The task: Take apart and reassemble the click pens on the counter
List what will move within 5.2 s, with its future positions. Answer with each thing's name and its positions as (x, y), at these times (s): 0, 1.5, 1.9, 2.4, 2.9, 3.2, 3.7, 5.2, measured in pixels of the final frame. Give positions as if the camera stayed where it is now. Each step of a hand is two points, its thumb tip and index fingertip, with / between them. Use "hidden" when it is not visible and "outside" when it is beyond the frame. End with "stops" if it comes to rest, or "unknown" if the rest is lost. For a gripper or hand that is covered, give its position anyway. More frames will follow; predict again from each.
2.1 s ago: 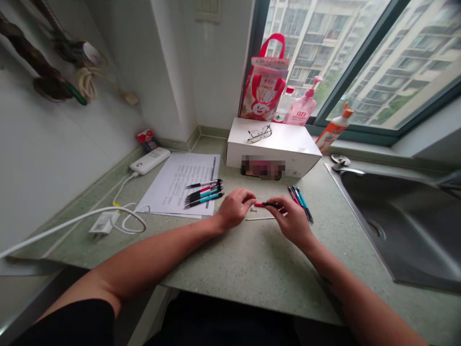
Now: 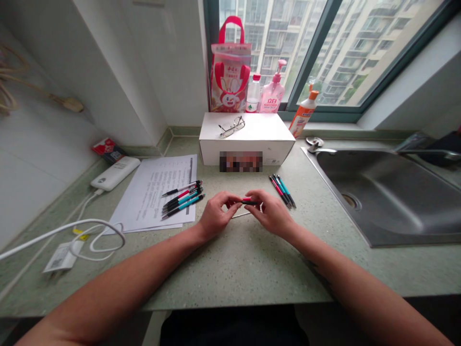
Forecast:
black pen grip section: (249, 203) (245, 201) (253, 220) (250, 223) stops
thin white ink refill: (241, 215) (241, 215) (241, 215) (241, 215) (243, 216) (246, 207) (245, 209) (243, 206)
left hand: (241, 204)/(241, 202) (240, 203)/(241, 202) (247, 220)/(247, 219) (238, 206)/(237, 206) (236, 207)/(235, 207) (233, 206)/(232, 207) (235, 207)/(233, 209) (234, 196)/(235, 192)
right hand: (246, 205)/(245, 198) (246, 204)/(247, 203) (248, 204)/(249, 207) (247, 210)/(248, 210) (254, 212)/(253, 213) (260, 208)/(259, 210) (256, 208)/(255, 210) (251, 198)/(250, 198)

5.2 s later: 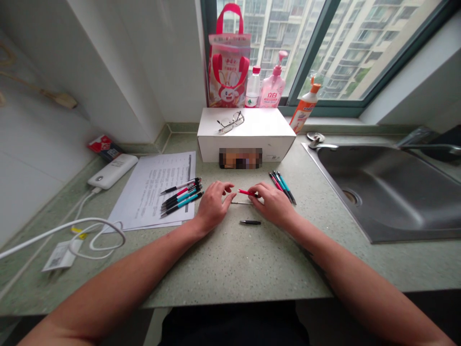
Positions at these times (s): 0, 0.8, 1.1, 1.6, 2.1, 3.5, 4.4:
red click pen barrel: (249, 193) (260, 177) (258, 180) (256, 182) (252, 187) (257, 188) (258, 189)
black pen grip section: (251, 222) (251, 222) (251, 222) (251, 222) (251, 222) (231, 187) (231, 187)
thin white ink refill: (242, 204) (241, 184) (239, 183) (237, 184) (238, 188) (245, 182) (246, 186)
left hand: (234, 194)/(234, 190) (226, 189)/(227, 190) (225, 188)/(226, 189) (223, 185)/(223, 187) (229, 190)/(229, 192) (229, 190)/(229, 188) (227, 189)/(228, 186)
right hand: (251, 196)/(249, 195) (265, 183)/(259, 180) (263, 185)/(256, 181) (263, 185)/(256, 182) (258, 190)/(251, 187) (258, 191)/(249, 184) (258, 191)/(252, 189)

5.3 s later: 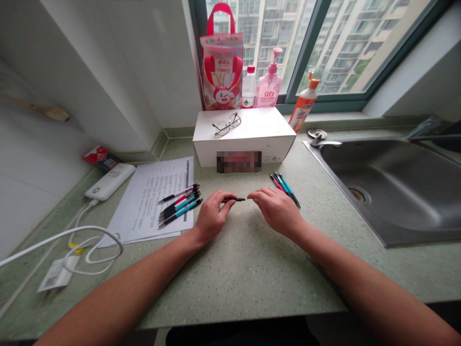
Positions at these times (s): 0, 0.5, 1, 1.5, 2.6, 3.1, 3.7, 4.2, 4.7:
red click pen barrel: (251, 201) (248, 204) (249, 204) (245, 207) (244, 195) (245, 196) (247, 200) (244, 191) (246, 197)
black pen grip section: (238, 199) (240, 203) (241, 205) (237, 206) (226, 198) stops
right hand: (255, 200)/(248, 199) (249, 206)/(244, 203) (249, 205)/(244, 201) (247, 209)/(242, 205) (254, 199)/(252, 185) (258, 194)/(256, 193) (257, 193)/(259, 205) (254, 195)/(250, 180) (253, 196)/(251, 195)

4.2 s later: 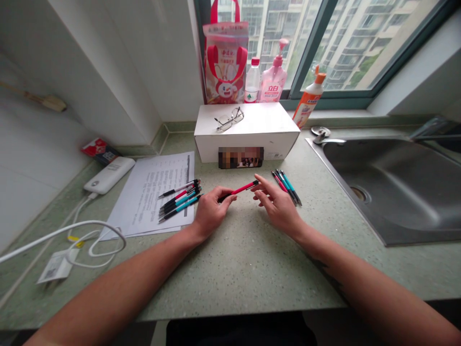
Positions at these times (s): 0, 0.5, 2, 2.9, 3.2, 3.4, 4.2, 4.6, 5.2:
red click pen barrel: (246, 187) (247, 193) (247, 195) (248, 194) (248, 192) (248, 193) (253, 188) (252, 192) (256, 192)
black pen grip section: (227, 196) (228, 197) (230, 195) (234, 193) (234, 193) (235, 194) (236, 193) (237, 195) (241, 201)
left hand: (234, 197)/(234, 194) (238, 199)/(237, 196) (235, 195)/(235, 193) (233, 193)/(233, 192) (233, 192)/(232, 193) (234, 194)/(231, 193) (234, 195)/(237, 193) (237, 198)/(238, 195) (241, 206)/(243, 200)
right hand: (256, 192)/(252, 176) (255, 193)/(252, 192) (255, 190)/(256, 197) (256, 188)/(257, 196) (257, 189)/(258, 196) (257, 188)/(259, 197) (260, 188)/(258, 183) (261, 185)/(260, 189) (263, 183)/(262, 173)

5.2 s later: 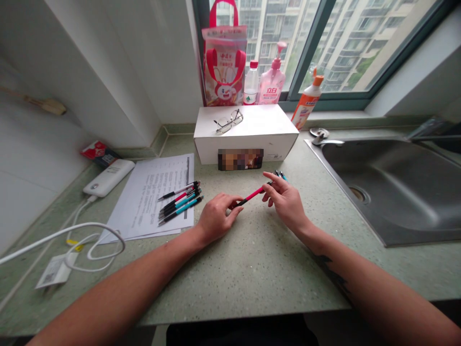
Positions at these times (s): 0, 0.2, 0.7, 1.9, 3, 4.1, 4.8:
red click pen barrel: (256, 193) (256, 193) (255, 193) (293, 182) hidden (294, 184) (294, 184)
teal click pen barrel: (189, 205) (189, 205) (189, 205) (189, 205) (196, 199) (245, 199) (249, 195)
black pen grip section: (169, 217) (169, 217) (169, 217) (169, 217) hidden (224, 204) (231, 198)
left hand: (241, 208)/(243, 201) (242, 209)/(244, 202) (240, 207)/(242, 202) (240, 207)/(243, 201) (193, 200)/(191, 200) (227, 207)/(229, 204) (234, 199)/(238, 197)
right hand: (262, 184)/(261, 174) (261, 184)/(259, 173) (261, 186)/(259, 172) (291, 180)/(294, 179) (279, 181)/(284, 175) (254, 193)/(256, 203) (248, 198)/(247, 196)

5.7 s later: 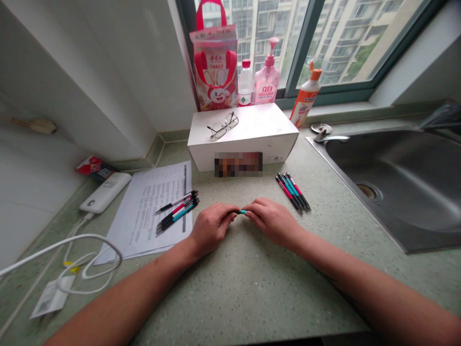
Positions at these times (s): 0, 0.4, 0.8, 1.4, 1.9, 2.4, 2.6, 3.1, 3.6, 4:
teal click pen barrel: (245, 212) (252, 208) (259, 199) (251, 212) (248, 208) (248, 208) (249, 215) (256, 217) stops
black pen grip section: (236, 212) (238, 211) (237, 210) (232, 207) (230, 204) (230, 203) (236, 208) (229, 200) (227, 199) (224, 196)
left hand: (234, 215)/(240, 212) (234, 214)/(240, 210) (234, 214)/(240, 208) (229, 210)/(235, 206) (226, 208)/(231, 204) (228, 208)/(232, 203) (232, 212)/(237, 207) (221, 206)/(230, 206) (230, 209)/(232, 206) (227, 206)/(228, 206)
right hand: (245, 215)/(243, 212) (249, 210)/(246, 208) (263, 197)/(255, 198) (256, 210)/(251, 212) (253, 207)/(245, 205) (251, 207)/(247, 200) (250, 210)/(248, 209) (259, 200)/(256, 203) (257, 205)/(253, 208) (263, 206)/(259, 208)

